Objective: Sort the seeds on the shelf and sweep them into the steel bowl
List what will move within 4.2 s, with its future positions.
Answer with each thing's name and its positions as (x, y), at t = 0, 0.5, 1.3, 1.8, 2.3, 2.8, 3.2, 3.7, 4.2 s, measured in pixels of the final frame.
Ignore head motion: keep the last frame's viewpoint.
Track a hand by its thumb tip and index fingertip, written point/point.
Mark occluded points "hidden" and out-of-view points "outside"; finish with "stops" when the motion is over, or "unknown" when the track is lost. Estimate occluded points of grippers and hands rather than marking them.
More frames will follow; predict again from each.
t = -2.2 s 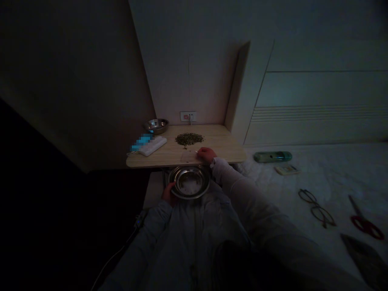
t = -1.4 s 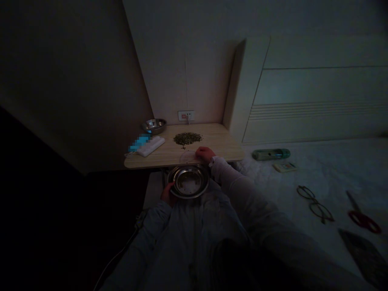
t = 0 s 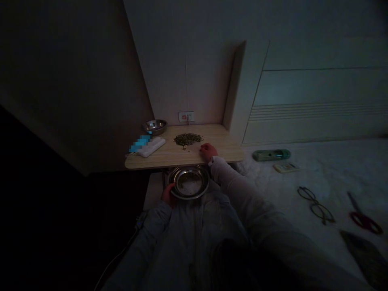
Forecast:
clear plastic scraper: (194, 148) (192, 150) (190, 154) stops

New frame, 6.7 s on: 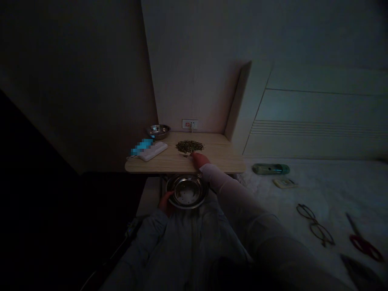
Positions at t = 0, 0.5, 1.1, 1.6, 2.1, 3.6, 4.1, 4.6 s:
clear plastic scraper: hidden (184, 158) (184, 162) (186, 160) (194, 157) (178, 165) (200, 153) (199, 155)

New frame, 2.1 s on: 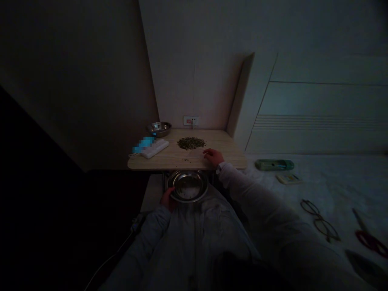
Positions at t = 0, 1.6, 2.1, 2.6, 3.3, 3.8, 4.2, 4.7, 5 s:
clear plastic scraper: (196, 154) (180, 162) (201, 150) stops
right hand: (206, 156)/(203, 154) (189, 162)/(185, 160) (206, 150)/(205, 150) stops

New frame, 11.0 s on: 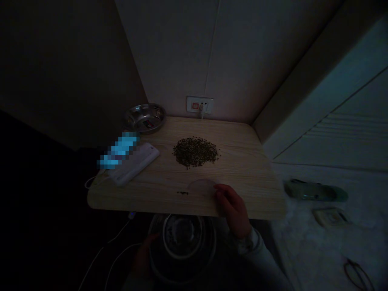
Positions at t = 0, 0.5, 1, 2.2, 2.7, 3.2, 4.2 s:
clear plastic scraper: (202, 188) (204, 187) (201, 189) (197, 202) (196, 193) (197, 193) (195, 189)
right hand: (219, 193)/(214, 188) (219, 190)/(215, 188) (217, 193)/(212, 189) (207, 222)/(209, 225) (211, 204)/(210, 205) (212, 201)/(211, 202) (208, 195)/(209, 195)

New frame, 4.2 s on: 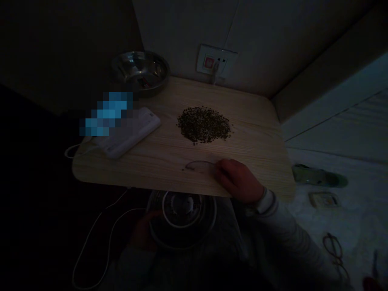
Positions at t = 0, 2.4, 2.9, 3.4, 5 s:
clear plastic scraper: (201, 167) (216, 177) (230, 154) (234, 140) (217, 153)
left hand: (160, 215)/(160, 213) (163, 211)/(163, 210) (163, 210)/(164, 209) (165, 212)/(167, 211) (169, 208)/(167, 208)
right hand: (217, 175)/(216, 175) (226, 192)/(229, 195) (243, 162)/(245, 164) (248, 146)/(249, 147) (233, 161)/(230, 162)

